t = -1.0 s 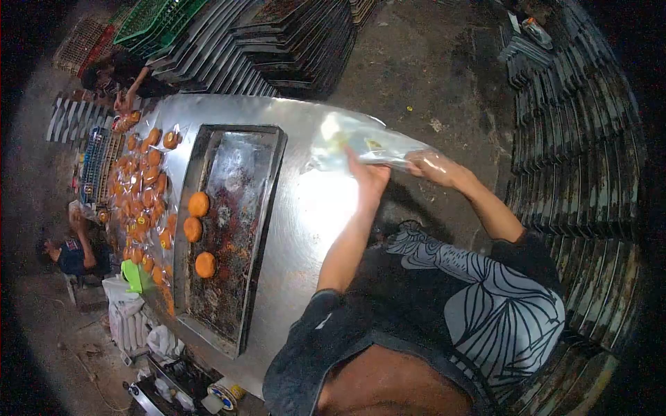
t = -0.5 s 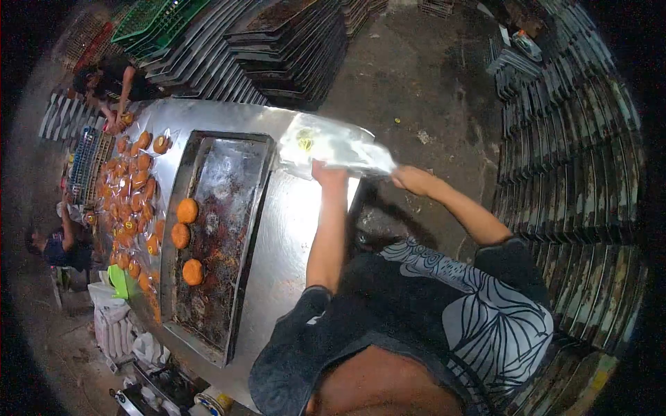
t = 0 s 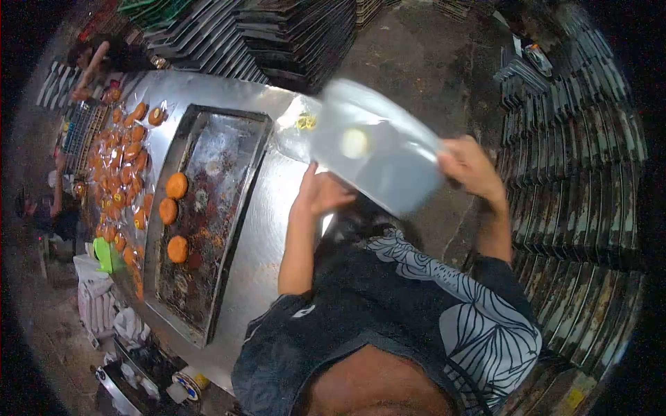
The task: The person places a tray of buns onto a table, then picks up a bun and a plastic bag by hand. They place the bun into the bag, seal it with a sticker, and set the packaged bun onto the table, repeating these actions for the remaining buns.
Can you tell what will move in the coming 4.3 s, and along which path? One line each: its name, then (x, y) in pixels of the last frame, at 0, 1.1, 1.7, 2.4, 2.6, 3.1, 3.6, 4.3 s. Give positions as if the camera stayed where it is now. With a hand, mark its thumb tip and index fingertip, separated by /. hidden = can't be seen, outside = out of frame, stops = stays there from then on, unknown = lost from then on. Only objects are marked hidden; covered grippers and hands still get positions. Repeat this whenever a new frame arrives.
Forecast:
stack of clear plastic bags with yellow logos: (377, 146) (277, 215) (330, 163) (290, 226) (279, 221) (282, 234) (290, 234) (290, 234)
round orange bun: (178, 249) (178, 249) (178, 249) (178, 249) (178, 249) (178, 249) (178, 249) (180, 314)
small clear bag with yellow logo: hidden hidden hidden hidden hidden hidden (209, 255) (189, 366)
left hand: (310, 152)/(349, 160) (281, 345)/(282, 333) outside/(278, 404) (285, 337)/(281, 329) (286, 271)/(279, 264) (278, 255)/(279, 250) (238, 268)/(234, 264) (189, 363)/(189, 355)
right hand: (432, 159)/(434, 165) (267, 269)/(259, 261) (308, 228)/(310, 220) (281, 259)/(277, 249) (279, 239)/(272, 222) (289, 263)/(284, 257) (224, 241)/(219, 241) (181, 318)/(162, 310)

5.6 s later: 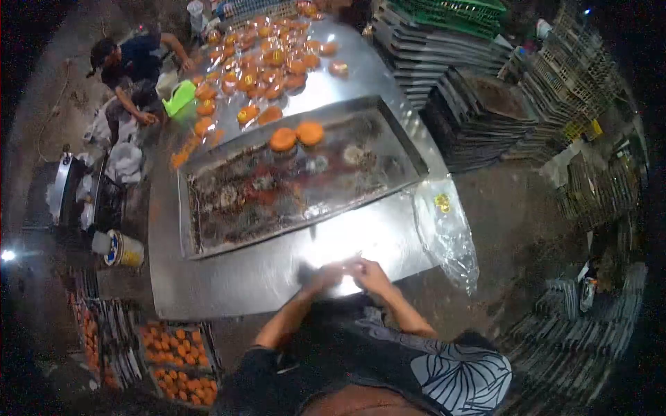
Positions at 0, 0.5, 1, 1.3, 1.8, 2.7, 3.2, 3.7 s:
round orange bun: (310, 133) (310, 133) (303, 137) (276, 175) (287, 200) (272, 225) hidden hidden
round orange bun: (283, 139) (283, 139) (276, 143) (231, 172) stops
small clear bag with yellow logo: (349, 255) (328, 191) (192, 238) (186, 230) (241, 187) (272, 221) hidden hidden
left hand: (347, 275)/(353, 269) (330, 241)/(326, 229) (186, 241)/(187, 236) (178, 232)/(181, 228) (251, 206)/(241, 192) (305, 254)/(307, 244) (322, 252)/(326, 247) (353, 251)/(354, 246)
right hand: (350, 269)/(351, 265) (341, 203)/(331, 196) (289, 146)/(297, 131) (267, 185)/(276, 172) (292, 192)/(301, 183) (289, 212)/(288, 209) (339, 280)/(335, 279) (357, 260)/(353, 252)

